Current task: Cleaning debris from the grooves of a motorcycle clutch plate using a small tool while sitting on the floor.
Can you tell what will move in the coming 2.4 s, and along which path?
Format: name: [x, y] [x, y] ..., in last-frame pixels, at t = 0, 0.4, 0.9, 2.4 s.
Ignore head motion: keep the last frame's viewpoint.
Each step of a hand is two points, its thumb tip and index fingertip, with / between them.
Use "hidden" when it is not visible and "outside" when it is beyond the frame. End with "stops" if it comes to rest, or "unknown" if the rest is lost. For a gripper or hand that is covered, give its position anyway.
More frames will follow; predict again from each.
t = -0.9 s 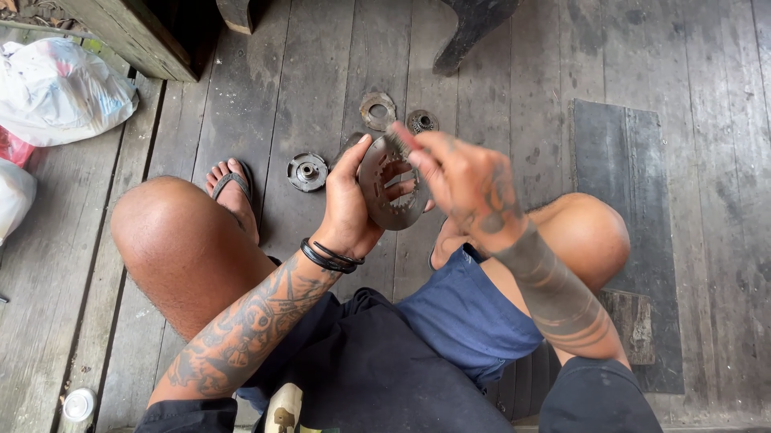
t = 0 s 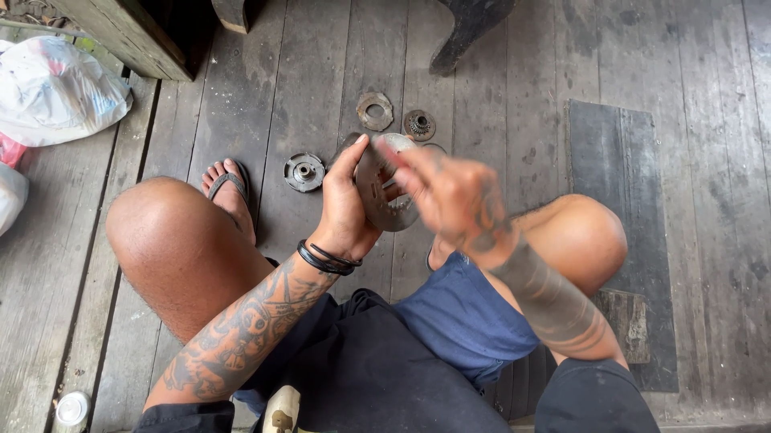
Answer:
small red-handled brush: [389, 153] [386, 163] [376, 176] [380, 171]
right hand: [400, 171]/[400, 154] [394, 174]/[394, 159] [392, 186]/[391, 173] [394, 181]/[394, 167]

